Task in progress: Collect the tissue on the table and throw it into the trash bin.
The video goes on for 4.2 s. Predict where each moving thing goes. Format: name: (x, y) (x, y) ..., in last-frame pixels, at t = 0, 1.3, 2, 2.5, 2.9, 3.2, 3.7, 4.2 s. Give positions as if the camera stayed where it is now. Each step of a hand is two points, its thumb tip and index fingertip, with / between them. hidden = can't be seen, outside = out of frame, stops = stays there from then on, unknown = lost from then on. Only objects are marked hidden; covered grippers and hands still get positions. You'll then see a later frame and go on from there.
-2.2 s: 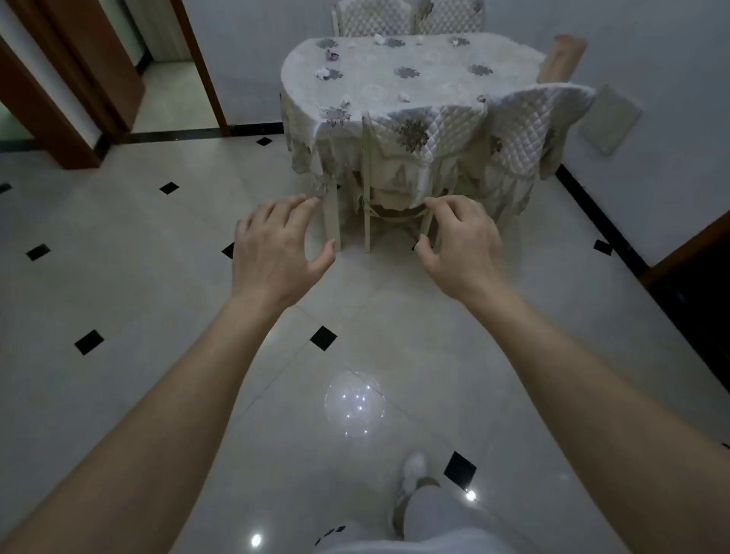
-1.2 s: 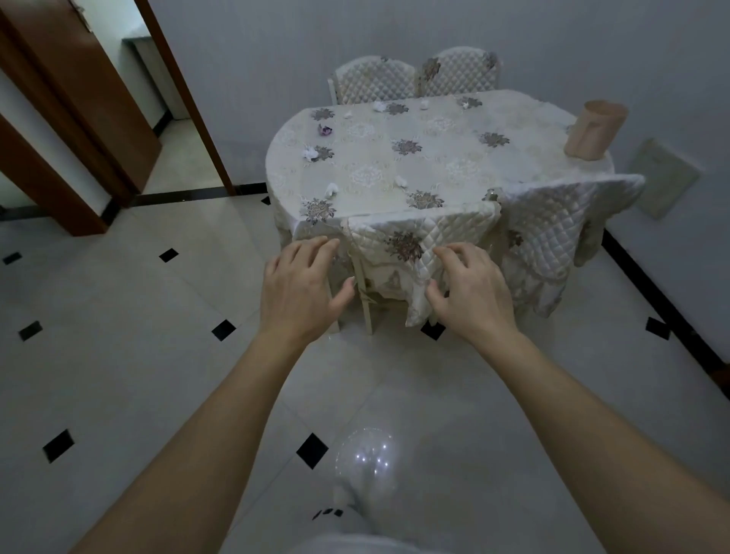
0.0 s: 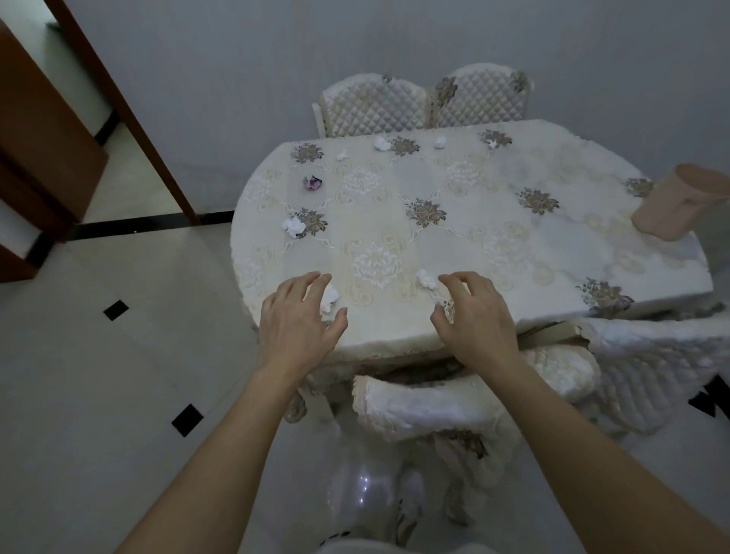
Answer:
crumpled white tissue: (330, 299) (332, 294) (348, 257) (362, 221) (423, 222) (519, 258) (720, 366) outside
crumpled white tissue: (427, 279) (425, 283) (423, 254) (435, 219) (504, 240) (615, 317) outside outside
left hand: (340, 311)/(326, 282) (327, 302)/(333, 284) (352, 259)/(351, 258) (369, 222)/(363, 234) (432, 221)/(418, 240) (530, 259)/(514, 274) outside/(690, 371) outside
right hand: (442, 308)/(444, 282) (426, 289)/(416, 271) (416, 253)/(418, 251) (428, 218)/(429, 225) (494, 235)/(495, 248) (606, 311)/(601, 330) outside outside

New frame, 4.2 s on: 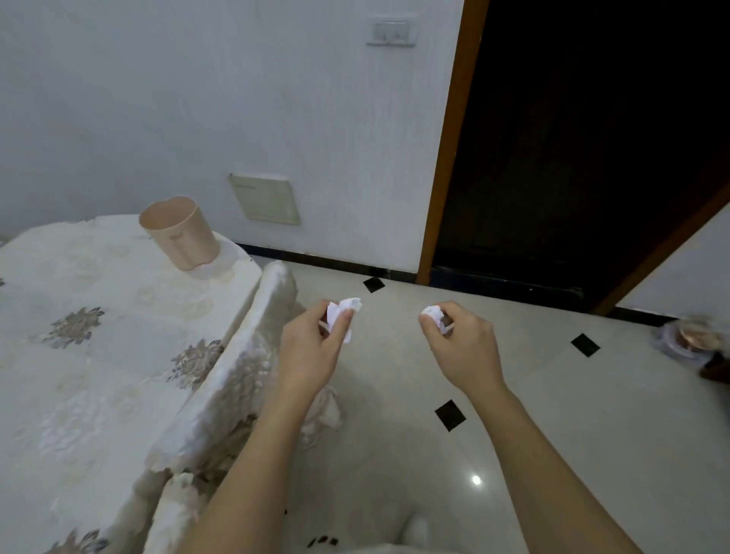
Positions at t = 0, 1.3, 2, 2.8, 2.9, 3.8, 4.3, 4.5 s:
crumpled white tissue: (342, 313) (296, 137) (217, 115) (149, 183) (145, 188) hidden hidden hidden
crumpled white tissue: (435, 316) (343, 141) (246, 105) (152, 163) (147, 167) hidden hidden hidden
left hand: (353, 307)/(345, 334) (300, 131)/(299, 148) (217, 109)/(221, 125) (151, 179)/(159, 192) (148, 186)/(152, 195) (155, 177)/(127, 183) (170, 120)/(149, 127) (171, 118)/(149, 121)
right hand: (427, 314)/(429, 325) (338, 140)/(343, 148) (243, 104)/(253, 111) (154, 164)/(151, 166) (149, 166)/(147, 170) (160, 163)/(142, 162) (187, 114)/(178, 110) (190, 111)/(182, 107)

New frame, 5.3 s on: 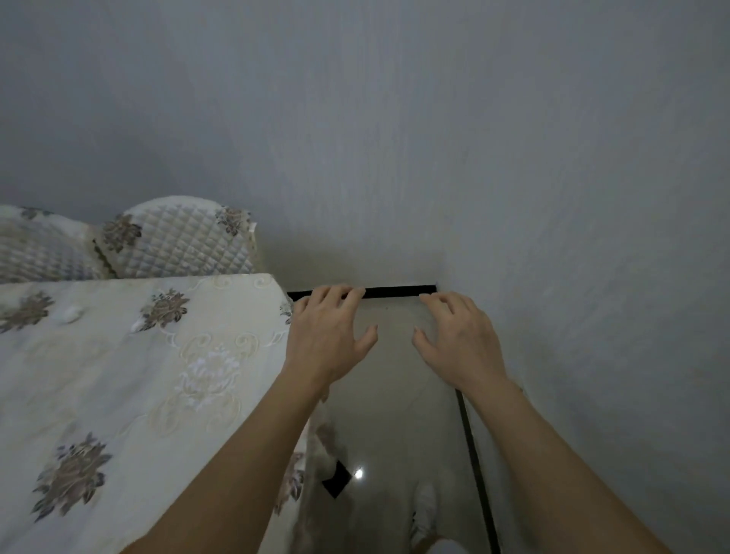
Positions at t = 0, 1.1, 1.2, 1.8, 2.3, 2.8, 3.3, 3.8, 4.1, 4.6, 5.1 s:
crumpled white tissue: (68, 314) (68, 314) (68, 314) (68, 314) (68, 314) (68, 314) (68, 314) (68, 314) (68, 314) (65, 319) (52, 316)
left hand: (373, 325)/(357, 293) (313, 182)/(296, 177) (300, 172)/(283, 168) (229, 159)/(211, 157) (163, 154)/(142, 158) (118, 165)/(97, 174) (40, 218)/(18, 233) (81, 269)/(85, 294) (121, 287)/(128, 302) (135, 313)/(129, 329) (126, 312)/(133, 314)
right hand: (419, 331)/(427, 303) (345, 183)/(345, 174) (333, 174)/(332, 165) (257, 158)/(250, 151) (180, 147)/(170, 146) (123, 162)/(110, 164) (22, 203)/(1, 208) (42, 277)/(22, 293) (65, 294)/(37, 314) (78, 310)/(58, 319) (55, 310)/(48, 318)

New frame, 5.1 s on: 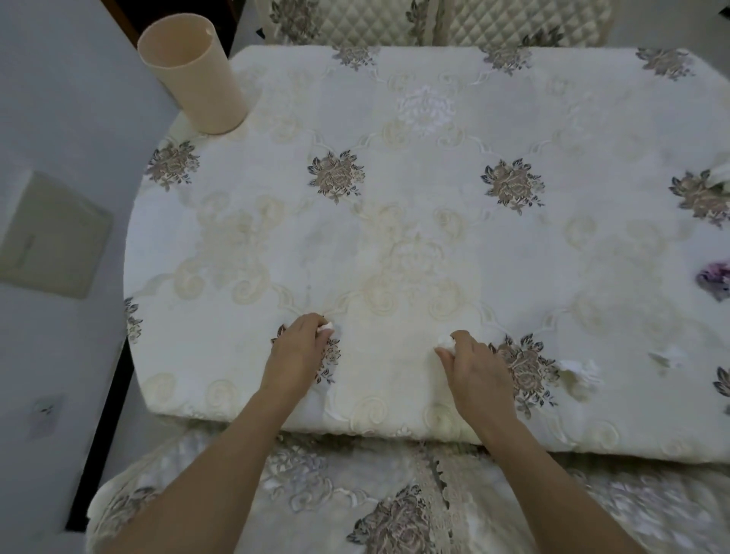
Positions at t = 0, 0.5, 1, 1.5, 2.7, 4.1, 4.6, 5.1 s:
small white tissue wad: (326, 328) (315, 282) (213, 332) outside outside outside outside outside
crumpled white tissue: (447, 343) (456, 273) (360, 284) (13, 508) outside outside outside outside
left hand: (327, 329)/(325, 333) (322, 285)/(322, 275) (215, 343)/(215, 329) outside outside outside outside outside
right hand: (442, 347)/(456, 345) (446, 279)/(459, 266) (346, 296)/(369, 299) outside/(43, 519) outside outside outside outside

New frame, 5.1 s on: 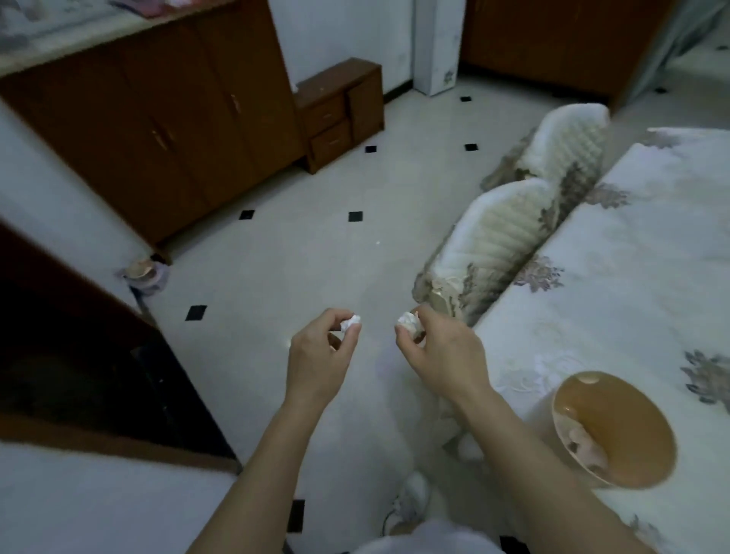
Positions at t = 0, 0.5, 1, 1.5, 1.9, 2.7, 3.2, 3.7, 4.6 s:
small white tissue wad: (350, 323) (532, 301) (609, 367) hidden hidden hidden hidden hidden hidden
crumpled white tissue: (409, 324) (590, 331) (681, 459) hidden hidden hidden hidden hidden hidden
left hand: (356, 323)/(355, 325) (539, 304)/(538, 300) (619, 375)/(614, 376) (605, 409)/(634, 383) (677, 411)/(708, 388) outside outside unknown
right hand: (403, 328)/(418, 335) (580, 324)/(591, 334) (667, 453)/(681, 459) (642, 458)/(696, 469) (729, 498)/outside unknown

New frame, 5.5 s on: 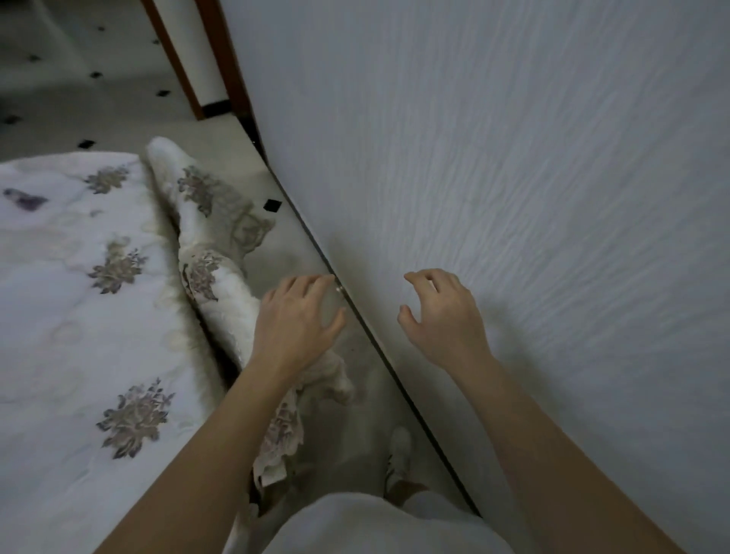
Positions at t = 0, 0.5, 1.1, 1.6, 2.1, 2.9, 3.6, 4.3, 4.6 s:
crumpled white tissue: (117, 246) (117, 246) (117, 246) (117, 246) (117, 246) (105, 247) (96, 253) (20, 232) (125, 241)
small white tissue wad: (97, 212) (97, 212) (97, 212) (97, 212) (97, 212) (91, 214) (89, 215) outside (52, 238)
left hand: (340, 311)/(326, 284) (319, 236)/(300, 222) (231, 167)/(216, 162) (147, 164)/(132, 164) (87, 198)/(73, 213) (114, 229)/(91, 247) (95, 245)/(88, 250) (20, 213)/(14, 225) (123, 219)/(119, 229)
right hand: (410, 309)/(413, 282) (368, 223)/(365, 201) (274, 154)/(271, 144) (184, 136)/(178, 130) (102, 162)/(86, 158) (92, 204)/(75, 205) (81, 210)/(79, 214) outside (55, 218)/(52, 232)

